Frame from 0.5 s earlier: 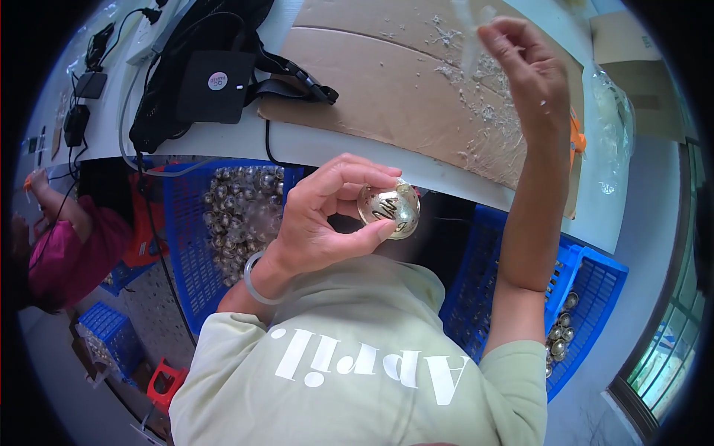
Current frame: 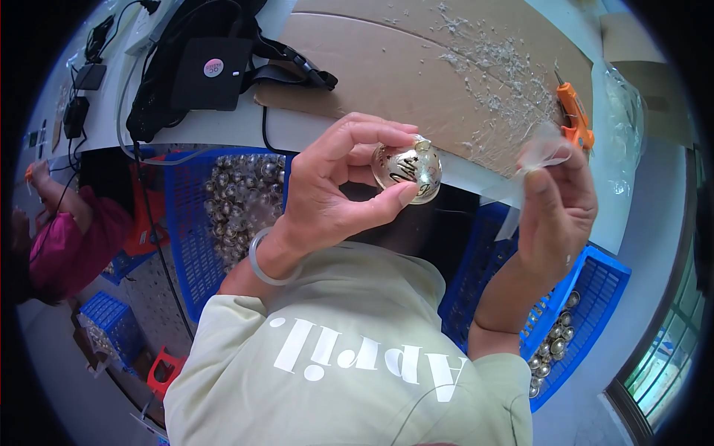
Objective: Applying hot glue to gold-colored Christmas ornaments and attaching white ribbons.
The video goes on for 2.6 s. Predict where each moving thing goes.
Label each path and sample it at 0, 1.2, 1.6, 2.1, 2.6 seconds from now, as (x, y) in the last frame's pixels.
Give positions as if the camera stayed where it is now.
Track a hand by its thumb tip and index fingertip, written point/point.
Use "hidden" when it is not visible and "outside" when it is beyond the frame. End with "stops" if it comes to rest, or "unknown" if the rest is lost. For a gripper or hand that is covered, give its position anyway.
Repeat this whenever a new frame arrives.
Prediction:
gold Christmas ball ornament: (407, 172) (415, 178) (418, 183) (418, 185) (420, 189)
sheer white ribbon bow: (532, 163) (433, 160) (438, 164) (436, 167) (439, 173)
left hand: (408, 191)/(407, 139) (413, 204)/(417, 149) (417, 208)/(420, 150) (414, 212)/(419, 154) (418, 218)/(421, 161)
right hand: (536, 175)/(554, 144) (476, 186)/(508, 164) (454, 203)/(443, 177) (459, 200)/(450, 181) (463, 193)/(449, 179)

